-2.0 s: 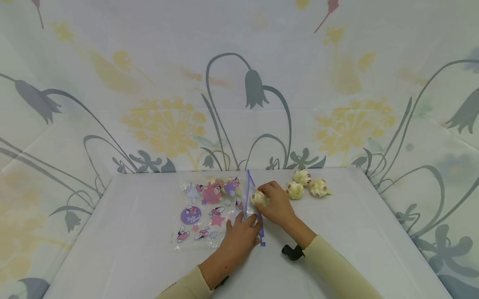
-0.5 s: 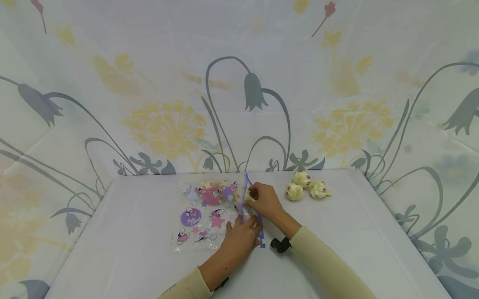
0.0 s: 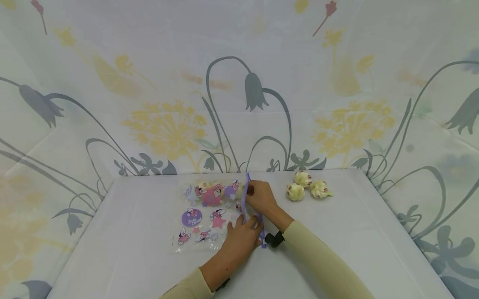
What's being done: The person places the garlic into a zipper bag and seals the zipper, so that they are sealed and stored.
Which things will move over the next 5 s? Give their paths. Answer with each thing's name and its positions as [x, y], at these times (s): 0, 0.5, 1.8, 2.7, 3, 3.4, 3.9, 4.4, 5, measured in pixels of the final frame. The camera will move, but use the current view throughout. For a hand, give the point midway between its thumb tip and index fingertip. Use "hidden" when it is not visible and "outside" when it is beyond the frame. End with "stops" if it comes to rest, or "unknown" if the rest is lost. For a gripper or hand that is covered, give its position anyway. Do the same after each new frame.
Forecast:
garlic bulb: [296, 193] [296, 193] hidden [294, 191] [293, 192] [293, 191] [293, 188] [290, 188] [282, 190]
right hand: [247, 192] [249, 193] [280, 186] [293, 189] [293, 190] [294, 190] [295, 187] [290, 186] [281, 189]

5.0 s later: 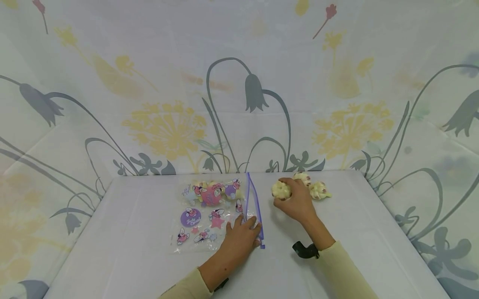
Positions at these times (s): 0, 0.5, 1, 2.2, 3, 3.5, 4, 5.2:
garlic bulb: [281, 191] [271, 195] [262, 198] [247, 196] [240, 193] stops
right hand: [280, 189] [271, 193] [261, 197] [255, 195] [248, 193] [249, 195] [253, 193] [301, 180]

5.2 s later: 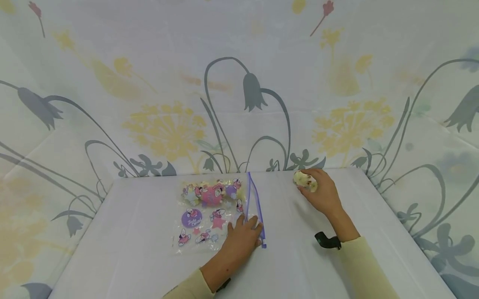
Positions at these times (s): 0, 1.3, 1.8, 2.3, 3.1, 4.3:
garlic bulb: hidden [319, 189] [319, 189] [319, 188] [312, 186] [294, 190]
right hand: [302, 179] [321, 186] [320, 187] [320, 187] [312, 184] [294, 188]

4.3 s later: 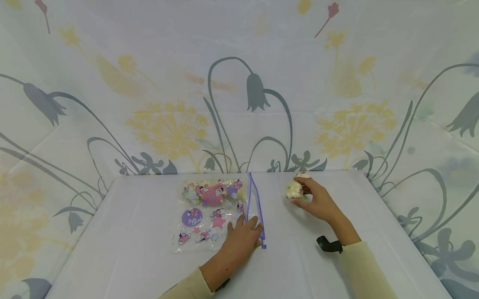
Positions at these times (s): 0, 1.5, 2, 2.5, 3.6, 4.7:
garlic bulb: [295, 191] [263, 198] [255, 200] [254, 199] [245, 197] [239, 198]
right hand: [295, 189] [263, 197] [258, 198] [258, 196] [248, 197] [247, 201]

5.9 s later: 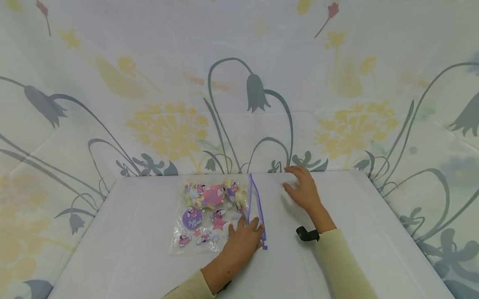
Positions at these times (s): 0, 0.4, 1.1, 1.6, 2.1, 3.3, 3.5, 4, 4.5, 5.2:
garlic bulb: [304, 181] [304, 181] [304, 183] [296, 185] [283, 188] [260, 197] [259, 197] [257, 199] [254, 201] [251, 202]
right hand: [286, 176] [298, 176] [305, 181] [296, 183] [283, 186] [262, 197] [262, 197] [261, 198] [258, 200] [255, 201]

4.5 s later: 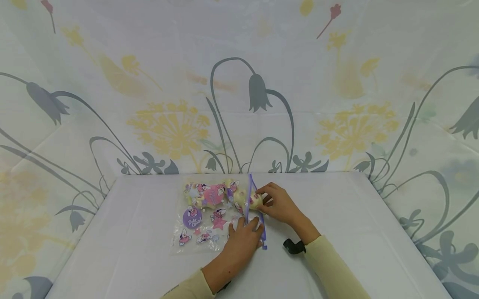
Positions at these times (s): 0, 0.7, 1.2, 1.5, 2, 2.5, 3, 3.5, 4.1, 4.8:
garlic bulb: [254, 201] [251, 202] [249, 201] [248, 201] [247, 200] [239, 200] [236, 199] stops
right hand: [259, 200] [256, 201] [251, 198] [250, 199] [249, 197] [248, 197] [248, 195] [252, 198] [262, 197] [269, 212]

